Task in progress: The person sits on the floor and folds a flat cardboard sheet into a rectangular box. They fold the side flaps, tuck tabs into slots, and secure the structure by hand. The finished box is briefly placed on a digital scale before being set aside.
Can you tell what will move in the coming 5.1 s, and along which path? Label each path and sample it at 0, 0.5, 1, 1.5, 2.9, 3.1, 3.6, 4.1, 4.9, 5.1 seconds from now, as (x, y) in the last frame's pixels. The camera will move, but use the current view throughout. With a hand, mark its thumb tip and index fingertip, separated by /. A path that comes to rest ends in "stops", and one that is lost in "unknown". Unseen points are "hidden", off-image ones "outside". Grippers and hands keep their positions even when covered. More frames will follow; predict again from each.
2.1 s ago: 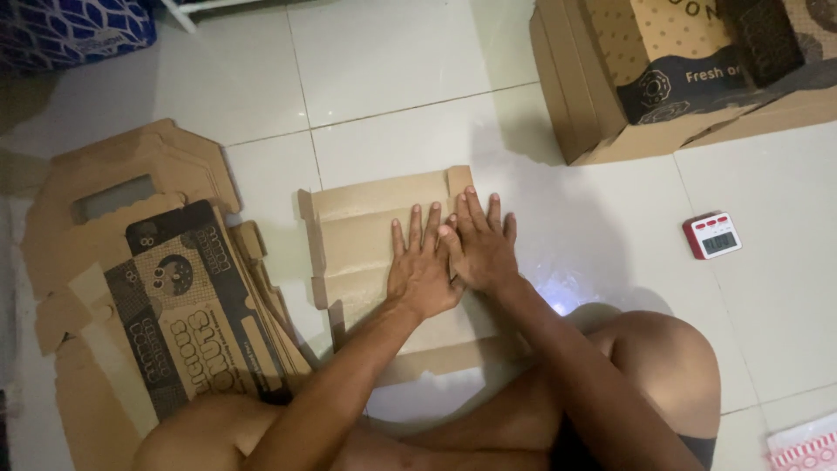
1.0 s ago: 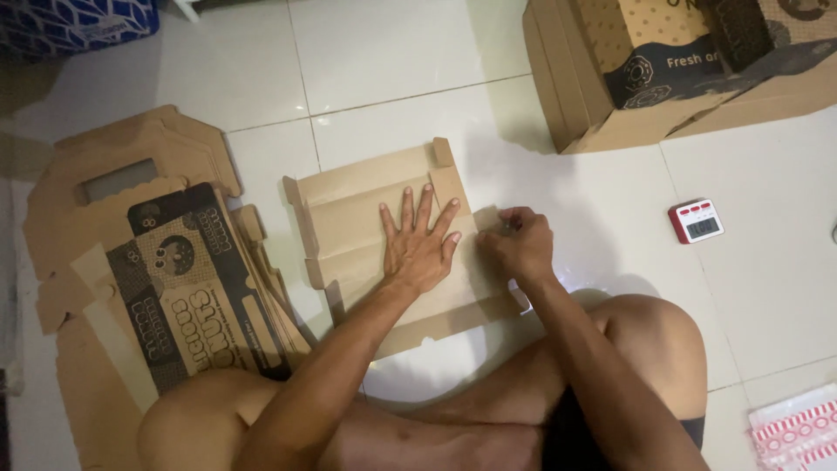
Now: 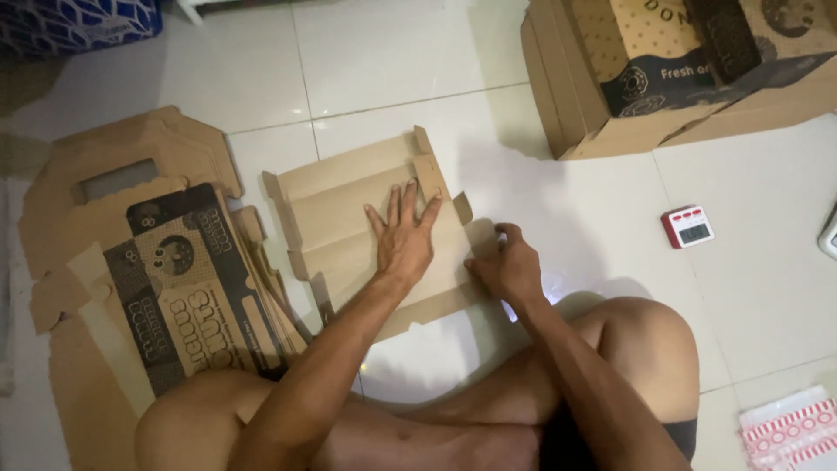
brown and black cardboard donut box: (379, 241) (371, 240) (360, 230) (356, 227) (426, 252) (418, 250) (471, 237) (402, 301) (397, 346) (402, 343)
left hand: (423, 229)/(439, 198) (437, 227)/(437, 198) (427, 234)/(432, 191) (436, 241)/(438, 202) (345, 63)/(378, 117) (423, 82)/(406, 102) (524, 238)/(508, 263) (473, 338)/(486, 361) (401, 272)/(388, 335) (426, 293)/(416, 300)
right hand: (471, 263)/(501, 228) (445, 265)/(462, 230) (479, 279)/(500, 248) (437, 327)/(463, 276) (524, 231)/(523, 237) (521, 231)/(521, 239) (512, 270)/(570, 260) (477, 348)/(506, 343) (460, 400)/(470, 377) (482, 381)/(496, 370)

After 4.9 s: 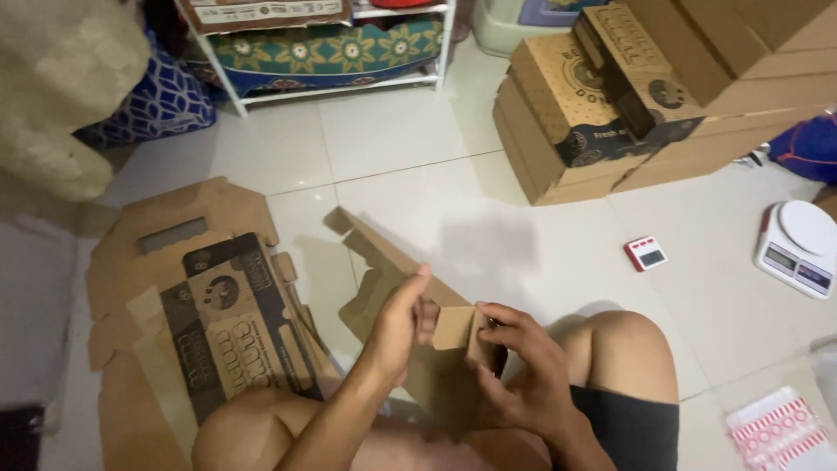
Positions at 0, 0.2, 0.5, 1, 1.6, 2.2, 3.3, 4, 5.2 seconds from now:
brown and black cardboard donut box: (425, 321) (428, 323) (452, 334) (450, 351) (452, 304) (462, 326) (443, 323) (419, 309) (414, 222)
left hand: (425, 267)/(417, 316) (443, 285)/(435, 293) (423, 268)/(436, 257) (355, 224)/(400, 245) (393, 227)/(398, 222) (445, 277)/(456, 277) (471, 299)/(465, 297) (472, 301)/(471, 306) (487, 338)/(496, 325)
right hand: (476, 360)/(482, 335) (491, 343)/(501, 330) (528, 334)/(533, 331) (519, 395)/(523, 407) (530, 376)/(534, 374) (528, 313)/(530, 311) (507, 319)/(493, 319) (499, 327)/(505, 309) (486, 332)/(514, 297)

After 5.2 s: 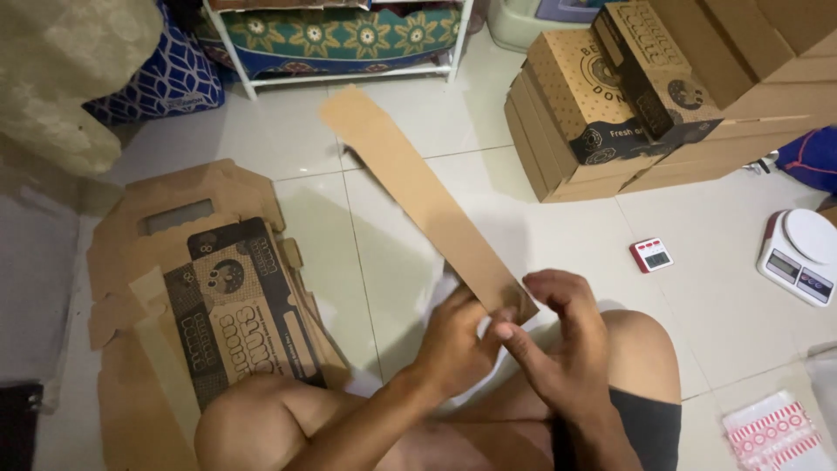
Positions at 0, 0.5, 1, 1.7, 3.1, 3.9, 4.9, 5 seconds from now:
brown and black cardboard donut box: (432, 209) (429, 249) (419, 266) (412, 262) (427, 281) (429, 276) (420, 271) (419, 267)
left hand: (505, 328)/(508, 317) (492, 335)/(502, 326) (472, 282)/(481, 295) (444, 261)/(463, 282) (515, 322)/(519, 293) (505, 314)/(481, 283) (490, 311)/(480, 280) (490, 314)/(479, 279)
right hand: (500, 323)/(529, 289) (515, 294)/(551, 244) (484, 316)/(507, 300) (492, 329)/(472, 333) (539, 294)/(527, 300) (530, 298)/(522, 309) (516, 306)/(513, 307) (511, 307)/(507, 310)

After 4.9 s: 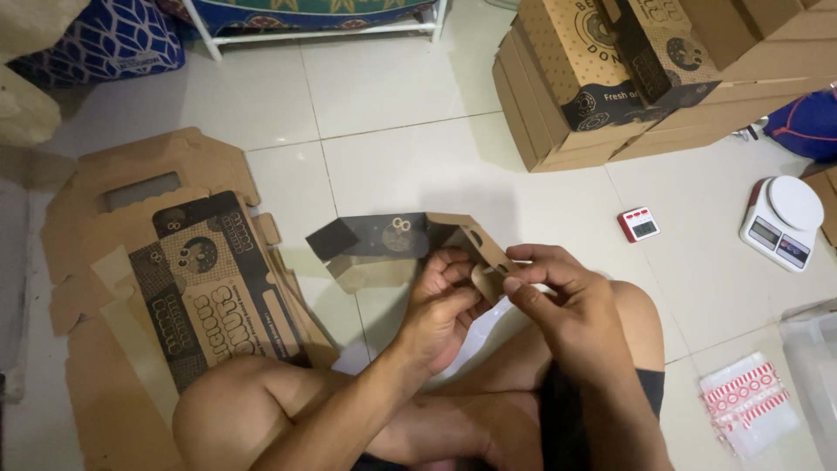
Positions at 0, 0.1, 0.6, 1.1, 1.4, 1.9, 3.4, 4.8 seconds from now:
brown and black cardboard donut box: (408, 249) (407, 245) (403, 259) (418, 260) (428, 262) (423, 253) (435, 277) (432, 283)
left hand: (482, 289)/(471, 256) (483, 292)/(470, 256) (487, 291)/(488, 260) (486, 279)/(490, 303) (483, 314)/(511, 299) (446, 254)/(456, 252) (484, 278)/(513, 286) (496, 288)/(509, 262)
right hand: (510, 284)/(507, 285) (505, 285)/(500, 288) (484, 298)/(484, 287) (492, 297)/(505, 313) (479, 298)/(502, 271) (475, 319)/(489, 292) (523, 275)/(516, 273) (513, 284)/(501, 279)

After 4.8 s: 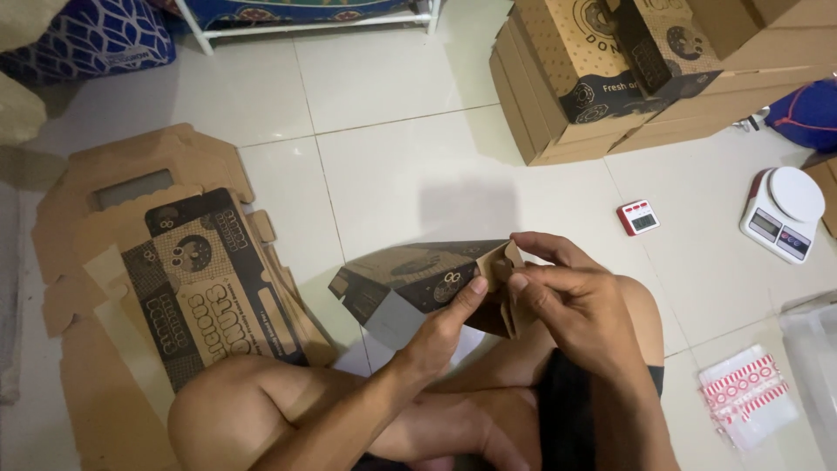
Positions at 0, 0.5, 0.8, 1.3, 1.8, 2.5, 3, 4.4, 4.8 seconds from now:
brown and black cardboard donut box: (429, 281) (421, 286) (412, 294) (416, 281) (425, 245) (399, 200) (376, 181) (384, 175) (388, 173)
left hand: (494, 286)/(507, 259) (492, 287)/(499, 253) (485, 287)/(502, 264) (483, 286)/(501, 277) (487, 294)/(483, 313) (463, 267)/(461, 237) (433, 243)/(431, 240) (423, 227)/(420, 216) (420, 214)/(414, 216)
right hand: (511, 282)/(500, 277) (504, 283)/(506, 271) (503, 288)/(512, 276) (488, 304)/(487, 250) (506, 282)/(507, 275) (449, 248)/(437, 217) (437, 232)/(424, 203) (461, 218)/(454, 210) (463, 220)/(457, 209)

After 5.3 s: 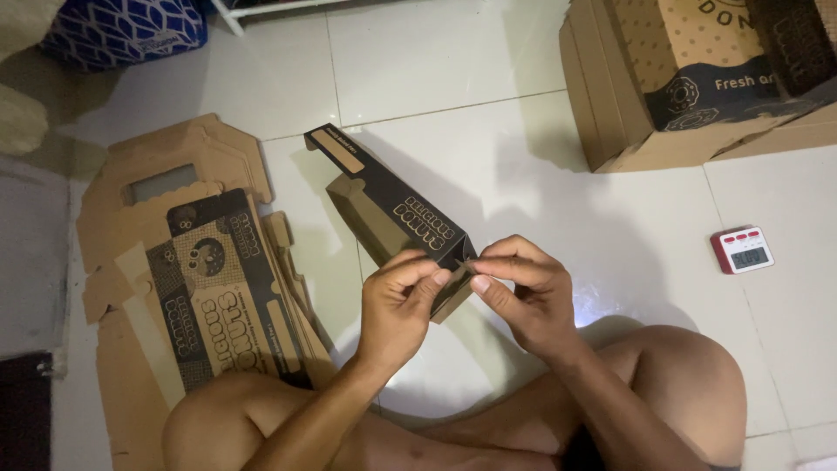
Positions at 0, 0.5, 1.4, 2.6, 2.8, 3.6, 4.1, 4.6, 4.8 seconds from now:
brown and black cardboard donut box: (392, 213) (392, 213) (497, 256) (643, 200) (613, 205) (609, 206) (595, 206) (581, 211) (580, 211)
red and white digital timer: (741, 250) (741, 250) (741, 250) (741, 250) (748, 248) (705, 193) (695, 196) (723, 210) (721, 206)
left hand: (440, 271)/(447, 281) (444, 271)/(440, 272) (578, 269)/(571, 261) (703, 223)/(707, 216) (686, 226)/(691, 218) (695, 234)/(704, 231) (691, 233)/(699, 224) (679, 240)/(678, 217) (677, 244)/(675, 218)
right hand: (475, 279)/(470, 266) (474, 280)/(467, 267) (614, 259)/(595, 251) (729, 244)/(723, 223) (751, 239)/(778, 254) (690, 236)/(700, 242) (684, 214)/(722, 182) (707, 212)/(761, 214) (709, 226)/(764, 209)

